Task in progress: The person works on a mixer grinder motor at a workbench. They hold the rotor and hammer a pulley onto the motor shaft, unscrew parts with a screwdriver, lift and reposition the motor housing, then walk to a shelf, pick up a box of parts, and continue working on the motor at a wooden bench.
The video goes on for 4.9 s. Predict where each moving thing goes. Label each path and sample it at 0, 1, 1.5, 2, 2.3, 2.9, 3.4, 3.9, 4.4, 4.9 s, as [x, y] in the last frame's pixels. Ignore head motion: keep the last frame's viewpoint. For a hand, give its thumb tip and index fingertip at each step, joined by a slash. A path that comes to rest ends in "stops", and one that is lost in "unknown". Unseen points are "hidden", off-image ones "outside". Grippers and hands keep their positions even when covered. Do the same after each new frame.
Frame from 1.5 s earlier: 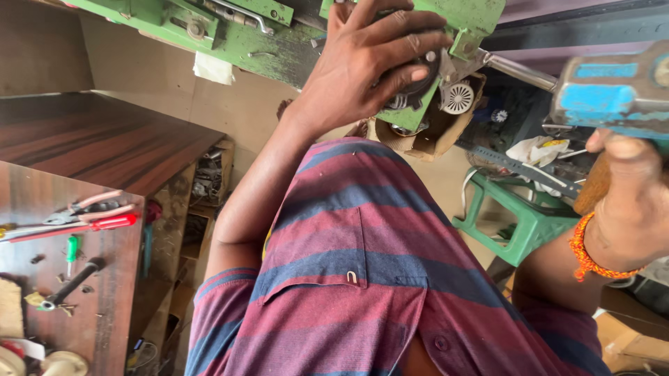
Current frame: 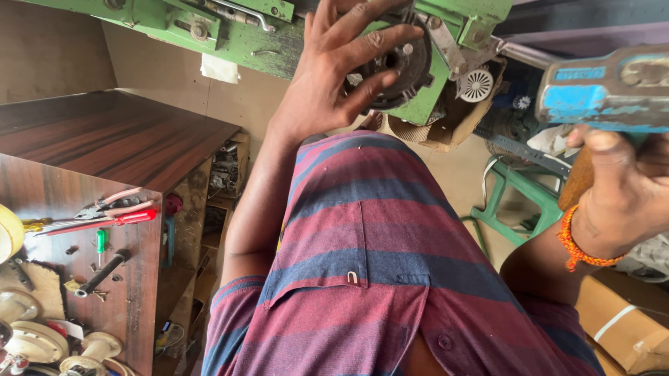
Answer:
blue-headed hammer with wooden handle: [612, 99] [559, 91] [402, 118] [427, 103] stops
round metal motor housing: [389, 61] [388, 59] [386, 57] [386, 57] [386, 57] [386, 57] [405, 53] [406, 55] [406, 54] [400, 49]
thin steel punch rod: [407, 49] [341, 52] [276, 141] [393, 171] [424, 155] [488, 116] [492, 76] [427, 73] [429, 78] [424, 68]
left hand: [397, 78]/[419, 26] [364, 61]/[378, 42] [292, 140]/[321, 132] [379, 181]/[395, 159] [404, 167]/[414, 139] [400, 119]/[386, 62] [431, 105]/[406, 15] [422, 116]/[406, 19] [425, 114]/[415, 10] [422, 89]/[424, 48]
right hand: [600, 136]/[608, 122] [538, 125]/[623, 79] [413, 123]/[433, 90] [454, 154]/[447, 124] [432, 139]/[439, 137] [500, 132]/[510, 107] [492, 75]/[515, 57] [413, 74]/[436, 63] [412, 80]/[441, 70] [424, 75]/[447, 65]

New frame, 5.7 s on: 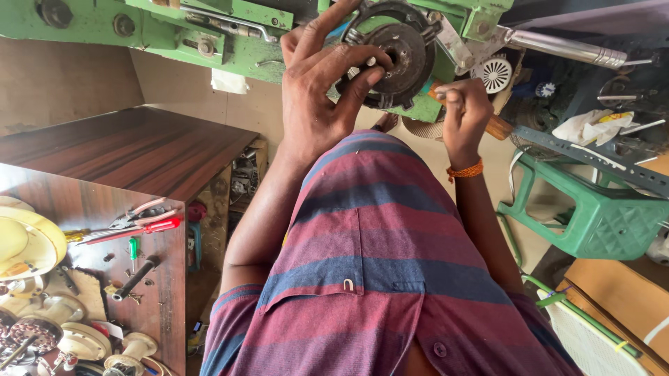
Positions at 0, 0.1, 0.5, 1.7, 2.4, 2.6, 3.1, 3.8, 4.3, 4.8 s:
blue-headed hammer with wooden handle: [444, 96] [444, 96] [480, 115] [480, 116] [478, 115] [478, 116] [476, 113] [493, 141] [500, 81] [483, 66]
round metal motor housing: [389, 55] [388, 54] [387, 53] [389, 55] [389, 54] [389, 55] [387, 54] [403, 52] [410, 50] [416, 58]
thin steel punch rod: [372, 62] [373, 60] [382, 63] [377, 70] [378, 69] [375, 71] [387, 79] [417, 67] [434, 52] [436, 58]
left hand: [383, 73]/[386, 56] [382, 72]/[386, 53] [386, 71]/[389, 52] [386, 77]/[392, 51] [386, 79]/[392, 52] [386, 79]/[391, 52] [389, 91]/[391, 65] [410, 73]/[416, 56] [428, 64]/[429, 41] [427, 69]/[432, 46]
right hand: [452, 86]/[445, 90] [442, 85]/[438, 88] [430, 83]/[428, 89] [428, 85]/[428, 91] [425, 86]/[428, 90] [424, 87]/[427, 90] [407, 97]/[424, 76] [476, 160]/[529, 87] [505, 110]/[645, 2] [491, 101]/[554, 26]

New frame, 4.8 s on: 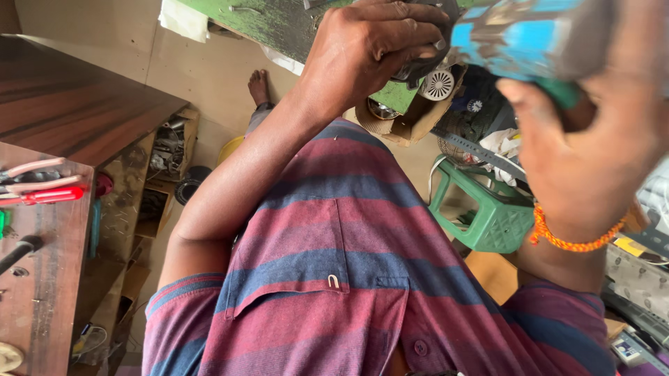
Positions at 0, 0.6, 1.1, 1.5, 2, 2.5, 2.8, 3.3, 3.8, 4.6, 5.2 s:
blue-headed hammer with wooden handle: [528, 47] [513, 44] [555, 60] [630, 57] [606, 70] [662, 36] [663, 18] [665, 33] outside [544, 48] outside
round metal motor housing: [423, 40] [412, 51] [417, 54] [411, 30] [413, 23] [418, 23] [422, 22] [438, 21] [437, 20] [439, 23] [440, 26]
left hand: [428, 55]/[438, 32] [424, 57]/[435, 33] [421, 57]/[427, 33] [417, 77]/outside [437, 83]/outside [432, 52]/outside [431, 58]/outside [441, 57]/outside [438, 55]/outside [443, 50]/outside [437, 60]/outside
right hand: [491, 93]/[566, 30] [496, 90]/[558, 35] [532, 116]/[579, 79] [588, 128]/[621, 102] [582, 106]/[602, 89] [614, 73]/[637, 47] [650, 98]/outside [655, 55]/outside outside [586, 66]/[660, 3] [643, 66]/outside

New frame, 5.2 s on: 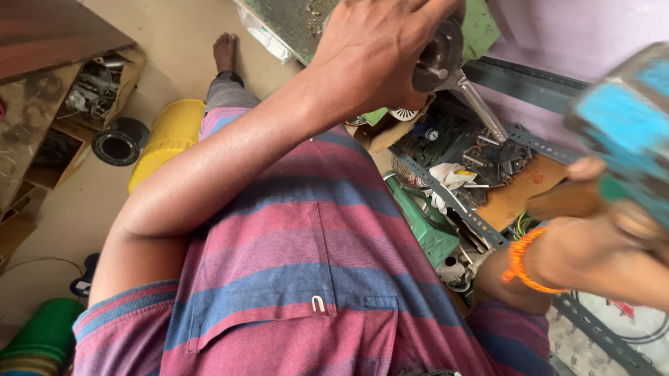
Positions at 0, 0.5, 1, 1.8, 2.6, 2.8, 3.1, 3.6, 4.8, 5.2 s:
blue-headed hammer with wooden handle: [629, 131] [519, 102] [610, 112] [512, 193] [384, 57] [387, 62] [387, 65] [394, 76] hidden hidden
round metal motor housing: [432, 54] [429, 53] [432, 50] [440, 41] outside outside outside [314, 23] [343, 46] [361, 25]
right hand: [596, 149]/outside [546, 138]/[643, 95] [613, 150]/outside [505, 216]/[554, 175] [394, 62]/[410, 47] [396, 62]/[414, 48] [396, 64]/[413, 50] [400, 67]/[417, 51] [396, 70]/[401, 55] [391, 75]/[403, 65]

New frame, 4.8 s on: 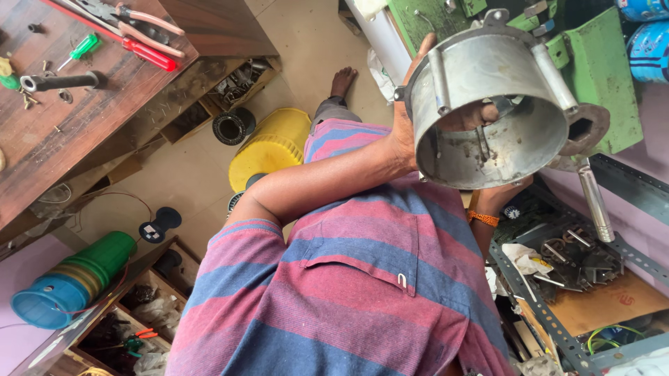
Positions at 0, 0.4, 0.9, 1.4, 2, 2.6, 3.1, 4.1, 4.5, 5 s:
blue-headed hammer with wooden handle: hidden hidden hidden hidden [458, 158] [455, 165] [459, 167] [462, 172] [459, 166] [468, 173]
round metal motor housing: [487, 107] [515, 94] [584, 142] [594, 153] [553, 128] [542, 123] [548, 123] [545, 127] [551, 126] [551, 126]
left hand: [422, 41]/[489, 54] [435, 15]/[489, 28] [564, 214]/[607, 27] [529, 206]/outside [481, 171]/[643, 87] [476, 158]/[602, 95] [516, 154]/[552, 114] [520, 167]/[578, 88] [529, 162]/[574, 95] [549, 139]/[567, 130]
right hand: [507, 142]/[515, 131] [500, 146]/[515, 141] [491, 142]/[513, 132] [499, 147]/[516, 138] [474, 147]/[496, 135] [466, 149]/[494, 135] [445, 160]/[504, 150] [469, 155]/[489, 153] [465, 156]/[489, 150] [461, 182]/[500, 173]

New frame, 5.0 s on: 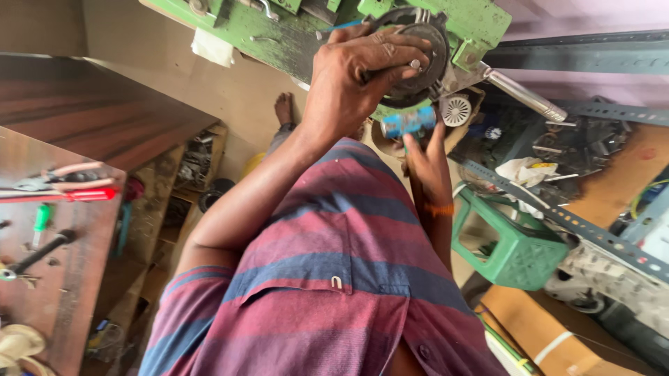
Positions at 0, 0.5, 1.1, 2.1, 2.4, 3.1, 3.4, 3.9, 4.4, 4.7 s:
blue-headed hammer with wooden handle: [410, 125] [580, 165] [582, 140] [589, 79] [580, 72] hidden hidden hidden hidden hidden
round metal motor housing: [408, 60] [407, 60] [407, 64] [415, 57] [414, 54] [425, 53] stops
thin steel punch rod: [415, 64] [420, 68] hidden hidden hidden hidden hidden hidden [430, 66] [430, 68]
left hand: [414, 71]/[422, 55] [416, 81]/[428, 57] [410, 89]/[446, 11] [438, 74]/outside [416, 107]/outside [442, 89]/[422, 1] [440, 97]/outside [441, 103]/outside [431, 74]/[445, 14] [428, 75]/[440, 11]
right hand: [407, 137]/[439, 108] [547, 190]/outside [550, 174]/outside [563, 133]/outside [544, 121]/outside unknown

